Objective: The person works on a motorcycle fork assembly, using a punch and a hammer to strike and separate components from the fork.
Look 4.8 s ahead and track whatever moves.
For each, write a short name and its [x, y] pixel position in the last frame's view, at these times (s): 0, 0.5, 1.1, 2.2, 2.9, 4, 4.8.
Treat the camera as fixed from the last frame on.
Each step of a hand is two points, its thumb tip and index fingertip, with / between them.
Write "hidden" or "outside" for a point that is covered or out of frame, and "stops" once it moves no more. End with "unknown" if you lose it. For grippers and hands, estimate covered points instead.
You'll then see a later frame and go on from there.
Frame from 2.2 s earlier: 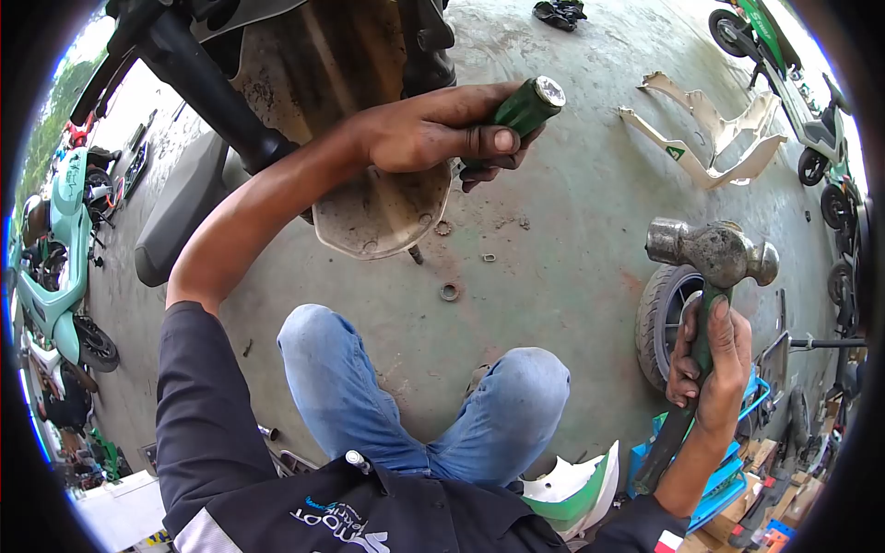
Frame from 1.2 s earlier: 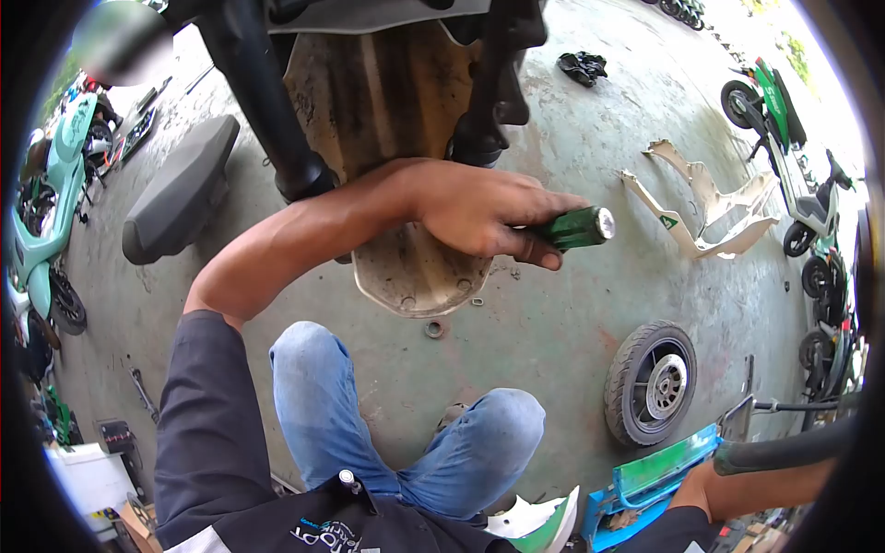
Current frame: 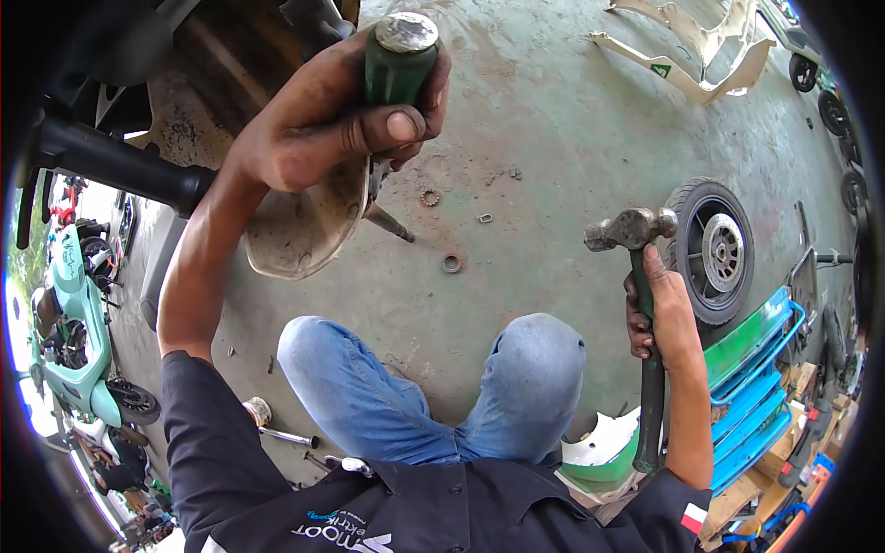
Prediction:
ball-peen hammer with green handle: [640, 270] [641, 253] hidden [575, 263] [583, 260] stops
green-handled screwdriver used as a punch: [397, 76] [420, 99] [457, 111] [569, 202] [566, 175] [317, 262] [316, 272]
left hand: [414, 133]/[421, 91] [433, 167]/[444, 148] [446, 166]/[458, 122] [457, 79]/[448, 51] [413, 70]/[420, 45] [227, 372]/[194, 294] [295, 309]/[267, 275]
right hand: [653, 243]/[639, 302] [666, 224]/[645, 292] unknown

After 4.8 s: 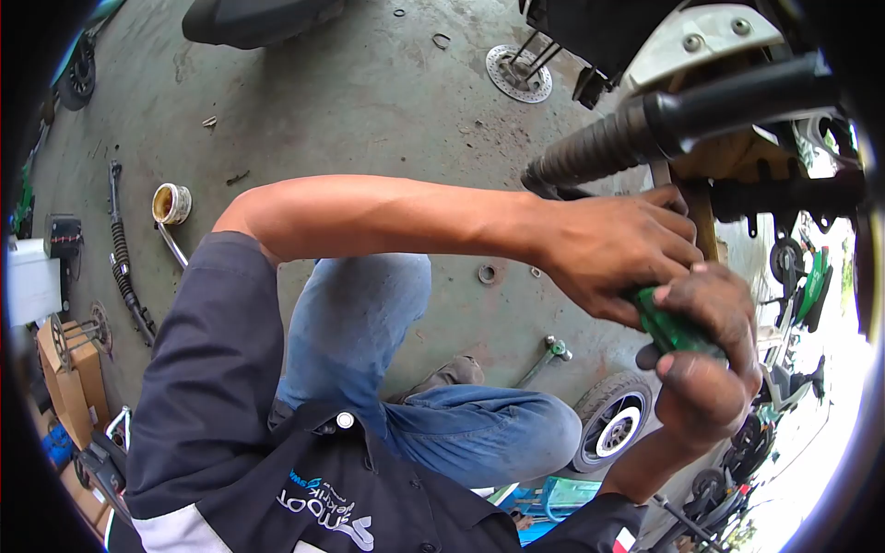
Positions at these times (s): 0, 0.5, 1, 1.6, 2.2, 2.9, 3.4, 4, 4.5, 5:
ball-peen hammer with green handle: [545, 359] [548, 361] [618, 377] [780, 465] hidden hidden [773, 478] [761, 474] hidden [763, 530]
green-handled screwdriver used as a punch: [668, 324] [661, 279] [677, 291] [708, 293] [707, 303] [685, 241] [718, 239] [683, 294] [701, 334] [729, 308]
left hand: [633, 322]/[673, 300] [652, 287]/[670, 272] [664, 302]/[684, 288] [661, 304]/[678, 284] [654, 303]/[661, 286] [665, 284]/[680, 275] [696, 282]/[695, 270] [639, 294]/[689, 286] [654, 313]/[682, 296] unknown
right hand: [628, 382]/[668, 353] [549, 359]/[573, 370] [632, 380]/[616, 385] unknown

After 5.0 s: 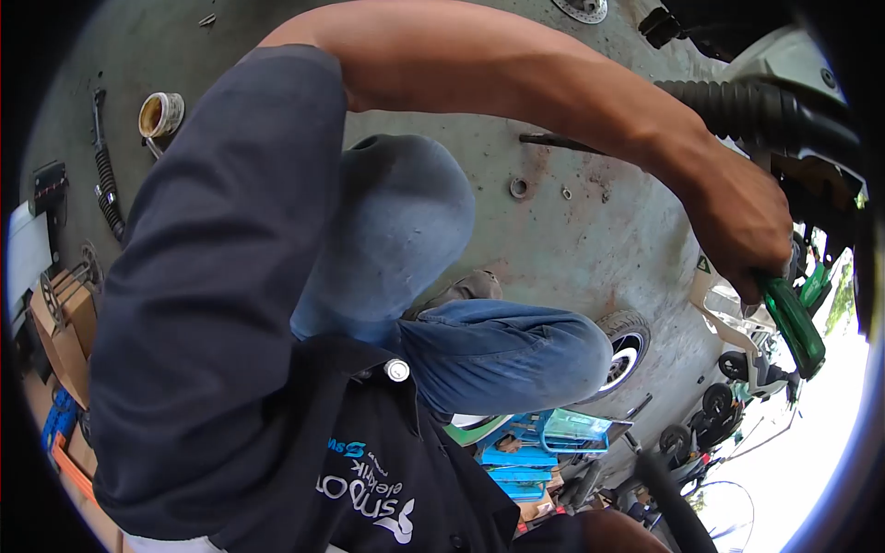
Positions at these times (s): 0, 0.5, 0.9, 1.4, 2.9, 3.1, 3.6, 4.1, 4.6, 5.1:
ball-peen hammer with green handle: [759, 520] [748, 494] [767, 387] [754, 334] hidden [810, 448] [810, 448] [768, 391] [761, 337] [758, 333]
green-handled screwdriver used as a punch: [786, 311] [806, 297] [817, 240] [801, 328] [766, 276] [769, 285] [783, 304] [765, 246] [825, 297] [798, 310]

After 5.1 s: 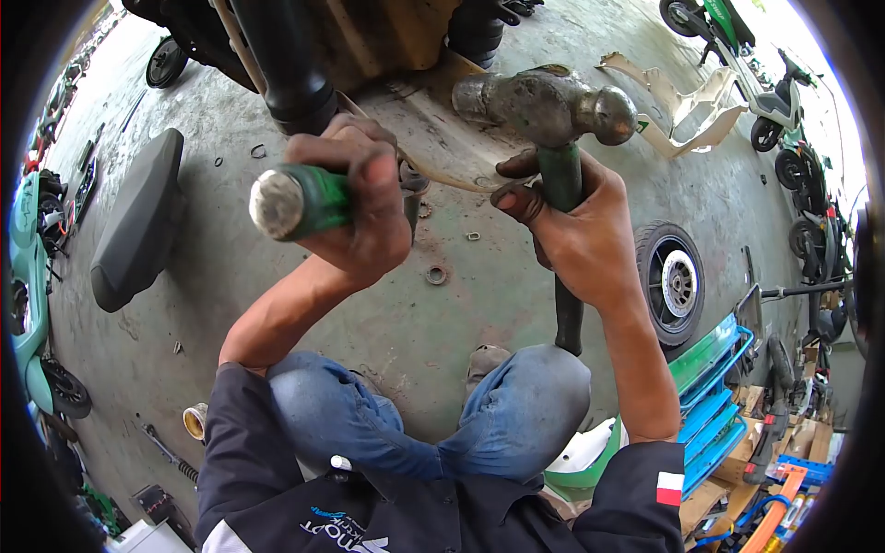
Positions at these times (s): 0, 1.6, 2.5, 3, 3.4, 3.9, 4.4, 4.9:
ball-peen hammer with green handle: [557, 155] [649, 268] [683, 466] [679, 317] [812, 213] [597, 259] [499, 296] [624, 255]
green-handled screwdriver used as a punch: [311, 199] [439, 144] [514, 164] [406, 147] [403, 161] [430, 166] [437, 164] [326, 164]
left hand: [388, 155]/[366, 158] [447, 161]/[401, 134] [488, 185]/[457, 160] [432, 127]/[406, 152] [438, 122]/[414, 149] [448, 161]/[417, 139] [448, 167]/[410, 138] [375, 111]/[365, 138]
right hand: [500, 194]/[510, 175] [688, 301]/[666, 352] unknown

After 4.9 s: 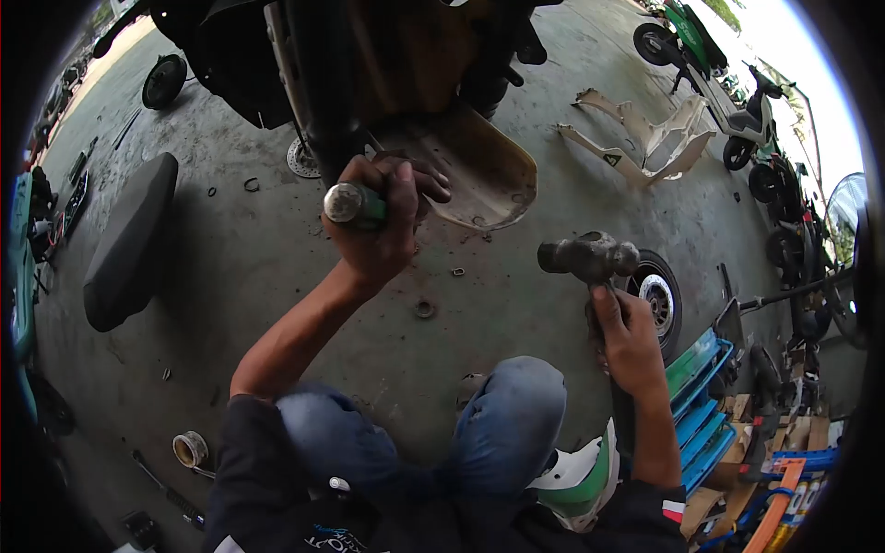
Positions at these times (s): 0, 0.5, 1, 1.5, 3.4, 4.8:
ball-peen hammer with green handle: [597, 279] [596, 298] [672, 325] hidden hidden [732, 315]
green-handled screwdriver used as a punch: [359, 207] [381, 241] [462, 234] [471, 232] hidden [369, 209]
left hand: [402, 166]/[392, 188] [424, 185]/[407, 206] [486, 203]/[460, 219] [476, 216]/[449, 224] unknown
right hand: [598, 285]/[600, 326] [594, 302]/[595, 333] [652, 393]/[645, 339] unknown

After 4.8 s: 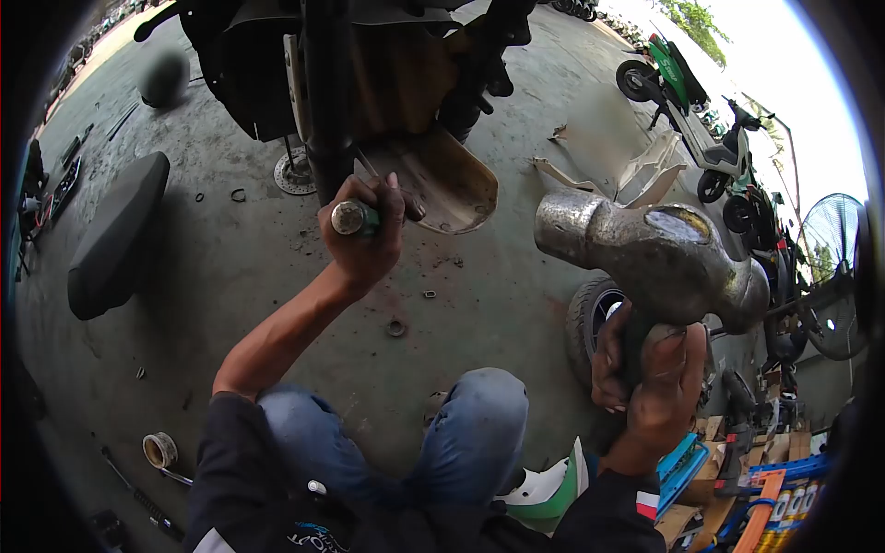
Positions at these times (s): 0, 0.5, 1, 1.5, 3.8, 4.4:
ball-peen hammer with green handle: [657, 297] [622, 245] [623, 236] [601, 240] [581, 492] [745, 372]
green-handled screwdriver used as a punch: [357, 218] [398, 206] [364, 210] [367, 214] [401, 185] [384, 185]
left hand: [395, 182]/[376, 207] [431, 186]/[408, 205] [409, 178]/[393, 207] [411, 177]/[391, 207] [408, 195]/[393, 178] [408, 177]/[399, 188]
right hand: [686, 327]/[627, 302] [633, 269]/[590, 317] [605, 281]/[595, 332] [582, 276]/[582, 329] unknown

